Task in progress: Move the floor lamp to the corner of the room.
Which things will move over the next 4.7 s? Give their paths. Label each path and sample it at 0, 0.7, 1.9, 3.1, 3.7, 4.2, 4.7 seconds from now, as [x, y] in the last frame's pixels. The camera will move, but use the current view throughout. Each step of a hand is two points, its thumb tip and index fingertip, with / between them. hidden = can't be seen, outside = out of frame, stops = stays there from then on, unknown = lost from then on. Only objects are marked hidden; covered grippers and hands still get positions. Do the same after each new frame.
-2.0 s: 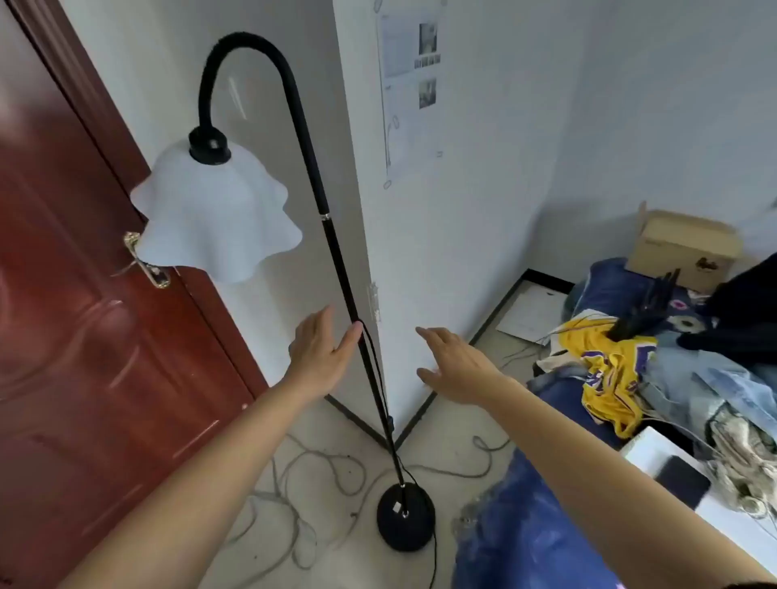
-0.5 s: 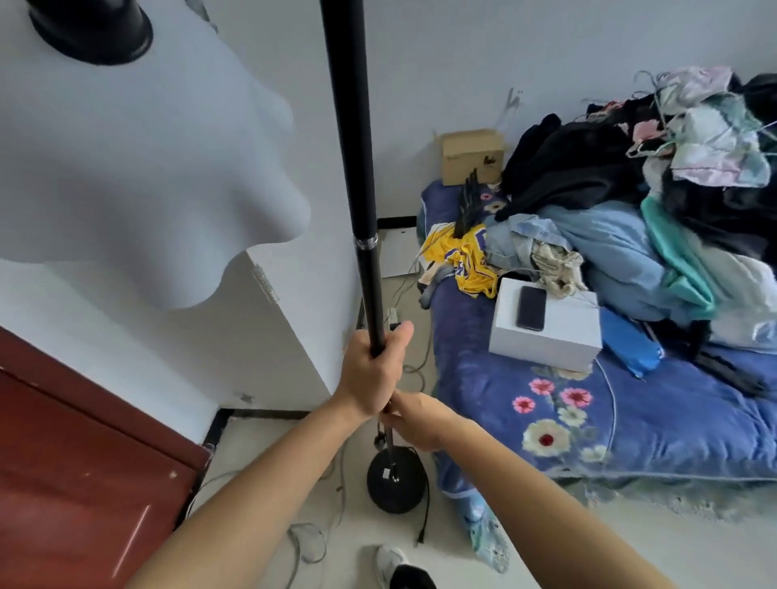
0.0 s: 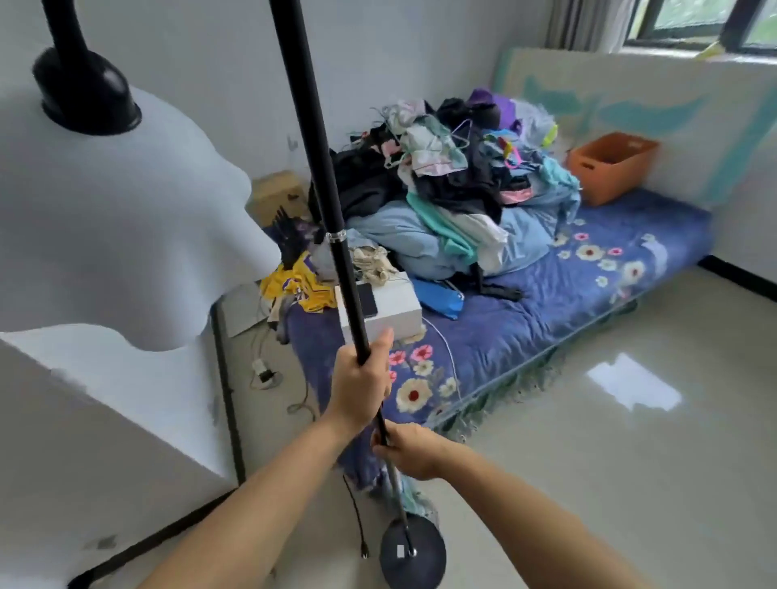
black floor lamp with white shade: [347, 285] outside outside outside outside outside outside
black power cord: [353, 504] [637, 508] outside outside outside stops
left hand: [391, 332]/[376, 380] outside outside outside outside outside outside
right hand: [380, 449]/[383, 446] [662, 467]/[659, 472] outside outside outside outside outside

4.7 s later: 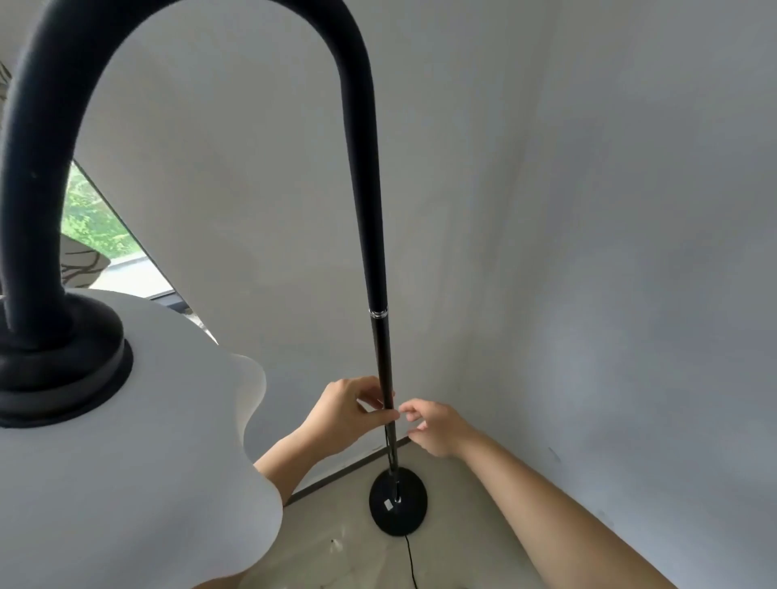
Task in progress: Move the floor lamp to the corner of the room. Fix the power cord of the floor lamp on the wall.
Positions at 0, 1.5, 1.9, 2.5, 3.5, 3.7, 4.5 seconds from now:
black floor lamp with white shade: [382, 346] hidden [367, 303] [340, 309] [343, 346] stops
black power cord: [410, 559] hidden [388, 448] [407, 414] [497, 502] [488, 510] [605, 531]

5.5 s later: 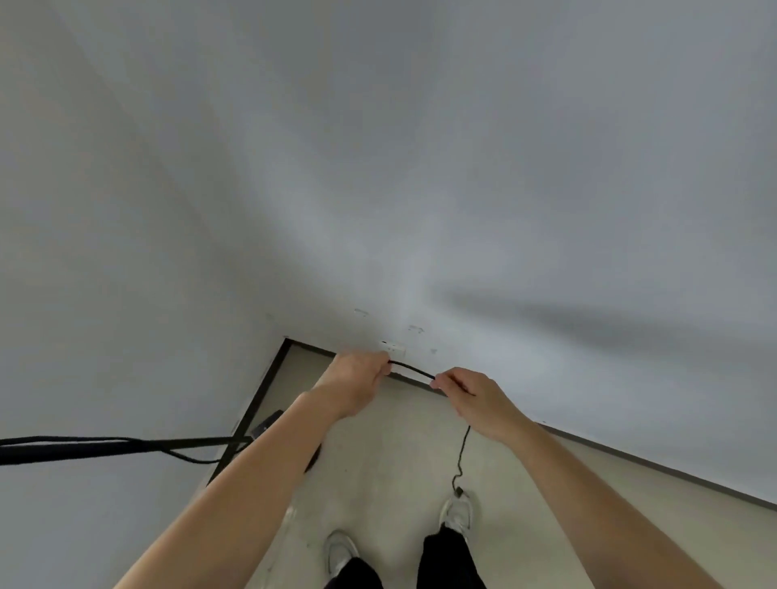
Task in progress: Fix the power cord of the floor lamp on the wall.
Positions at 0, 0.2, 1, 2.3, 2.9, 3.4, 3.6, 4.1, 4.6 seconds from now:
black power cord: [410, 368] [396, 363] [362, 322] [362, 306] [365, 312] [369, 313] [368, 312] [370, 313] [378, 315]
left hand: [382, 364]/[379, 376] [355, 349]/[355, 353] [357, 326]/[356, 320] [345, 314]/[342, 315] [396, 334]/[397, 330] [398, 326]/[394, 327] [397, 326]/[392, 330] [399, 328]/[393, 331] [406, 339]/[401, 334]
right hand: [440, 375]/[433, 390] [455, 384]/[451, 398] [388, 330]/[388, 337] [404, 346]/[400, 349] [413, 344]/[409, 347] [418, 332]/[417, 330] [420, 330]/[418, 330] [431, 352]/[428, 349] [427, 358]/[423, 355]

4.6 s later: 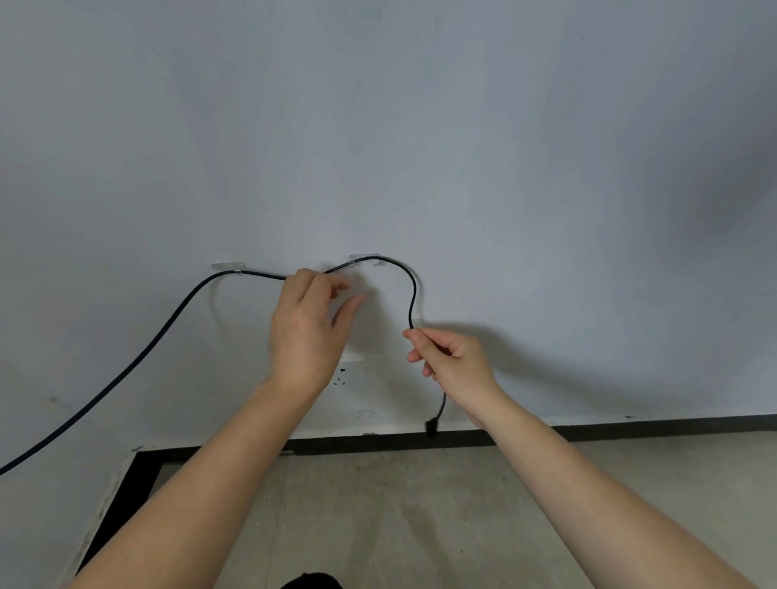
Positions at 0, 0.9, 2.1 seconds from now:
black power cord: [279, 277] [299, 270] [295, 263]
left hand: [353, 297]/[339, 289] [407, 294]/[405, 307] [367, 370]/[359, 345]
right hand: [413, 332]/[403, 332] [425, 349]/[424, 347] [418, 368]/[414, 354]

